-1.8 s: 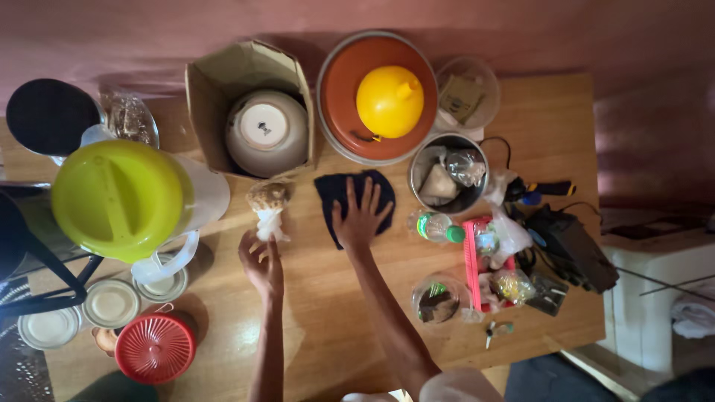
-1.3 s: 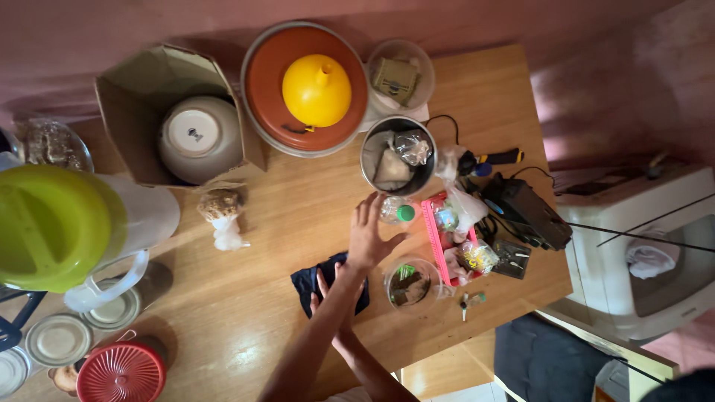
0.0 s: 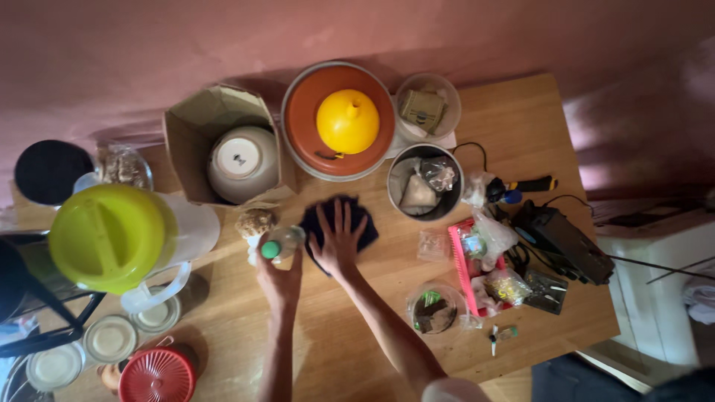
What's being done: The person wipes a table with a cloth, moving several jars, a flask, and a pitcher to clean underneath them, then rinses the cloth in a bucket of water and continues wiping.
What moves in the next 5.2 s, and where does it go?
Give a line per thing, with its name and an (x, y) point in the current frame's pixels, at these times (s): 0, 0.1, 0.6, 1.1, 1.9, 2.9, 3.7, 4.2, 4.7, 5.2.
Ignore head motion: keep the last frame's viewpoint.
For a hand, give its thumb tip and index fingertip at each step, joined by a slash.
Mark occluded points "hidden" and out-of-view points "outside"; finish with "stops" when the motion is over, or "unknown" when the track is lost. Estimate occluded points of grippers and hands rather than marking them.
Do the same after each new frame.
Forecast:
dark navy cloth: (338, 231) (348, 217) (370, 297) (361, 271) (329, 311) outside (380, 392) outside (414, 393) (413, 392)
small plastic bottle with green cap: (283, 243) (289, 250) (295, 223) (271, 240) stops
small white tube with dark tip: (493, 342) (493, 342) (493, 342) (493, 342) (493, 342) (493, 342) (493, 342) (493, 342) (493, 342) (473, 334)
left hand: (302, 248)/(269, 235) (303, 248)/(268, 235) (317, 226)/(279, 210) (293, 310)/(258, 295) (283, 374)/(261, 358) outside outside outside (484, 374)/(482, 362) (485, 345)/(480, 336)
right hand: (312, 236)/(320, 208) (327, 214)/(345, 187) (347, 297)/(364, 270) (340, 270)/(353, 249) (307, 316)/(320, 293) outside (359, 395)/(381, 381) outside outside/(424, 396) outside/(424, 392)

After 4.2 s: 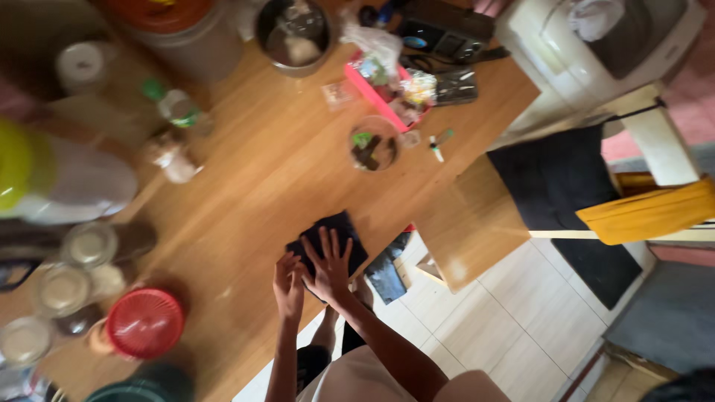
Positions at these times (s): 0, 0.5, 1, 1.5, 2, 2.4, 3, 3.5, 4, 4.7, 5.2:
dark navy cloth: (327, 252) (370, 215) (365, 215) (365, 219) (375, 213) (367, 215) stops
round clear plastic container: (372, 146) (372, 146) (372, 146) (372, 146) (372, 146) (372, 146) (372, 146) (372, 146) (352, 144) (260, 216) (186, 315)
red rectangular basket of packets: (387, 89) (387, 89) (387, 89) (387, 89) (387, 89) (387, 89) (387, 89) (387, 89) (383, 85) (329, 132) (215, 245)
small white tube with dark tip: (436, 150) (436, 150) (410, 145) hidden hidden hidden hidden hidden hidden hidden hidden
green and clear lighter: (444, 137) (444, 137) (444, 137) (444, 137) (444, 137) (418, 147) (413, 96) hidden hidden hidden hidden
left hand: (297, 264)/(293, 256) (423, 164)/(419, 157) (425, 154)/(417, 147) (416, 160)/(405, 140) (391, 100)/(375, 81) (321, 160)/(314, 153) (316, 178)/(308, 171) (340, 163)/(327, 163) (337, 167)/(328, 163) (267, 243)/(260, 243) (200, 338)/(194, 337)
right hand: (303, 263)/(308, 235) (364, 220)/(376, 199) (362, 222)/(375, 196) (358, 219)/(371, 192) (349, 219)/(359, 191) (417, 154)/(417, 136) (407, 100)/(418, 98) (421, 106)/(429, 108) (417, 104)/(411, 116) (381, 138)/(376, 142) (268, 222)/(265, 218)

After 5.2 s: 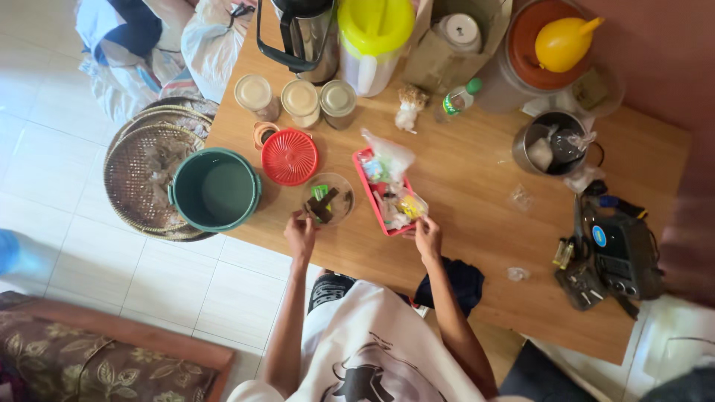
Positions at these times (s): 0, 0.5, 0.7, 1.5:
round clear plastic container: (327, 199) (315, 195) (314, 192) (353, 184)
red rectangular basket of packets: (388, 191) (352, 169) (349, 162) (380, 147)
left hand: (309, 216)/(304, 210) (296, 206)/(292, 200) (296, 203)/(292, 199) (455, 202)/(454, 202)
right hand: (417, 217)/(416, 212) (384, 188)/(384, 183) (382, 185)/(383, 178) (553, 303)/(550, 300)

